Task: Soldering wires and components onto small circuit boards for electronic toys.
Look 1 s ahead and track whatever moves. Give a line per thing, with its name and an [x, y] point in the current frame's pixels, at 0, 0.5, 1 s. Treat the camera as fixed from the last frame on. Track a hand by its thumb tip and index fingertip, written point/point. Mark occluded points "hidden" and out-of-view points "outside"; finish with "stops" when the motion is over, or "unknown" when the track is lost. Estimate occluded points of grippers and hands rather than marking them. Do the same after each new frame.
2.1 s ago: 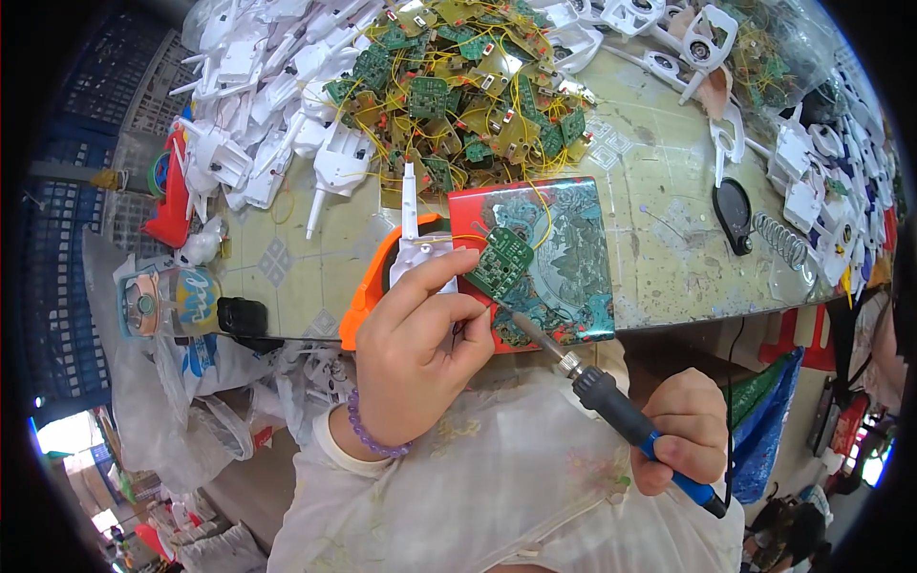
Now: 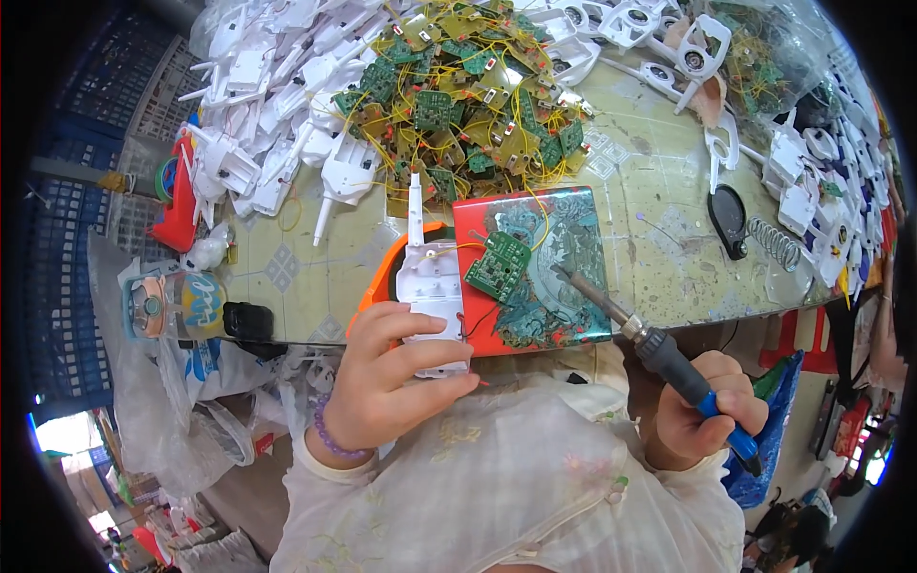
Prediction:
blue and black soldering iron: [666, 358] [648, 349] [649, 356]
thin red wire: [480, 382] [496, 305] hidden
left hand: [456, 382]/[467, 374] [477, 322]/[474, 316] [482, 305]/[484, 295]
right hand: [720, 441]/[721, 403] [705, 421]/[708, 384] [707, 428]/[710, 388]

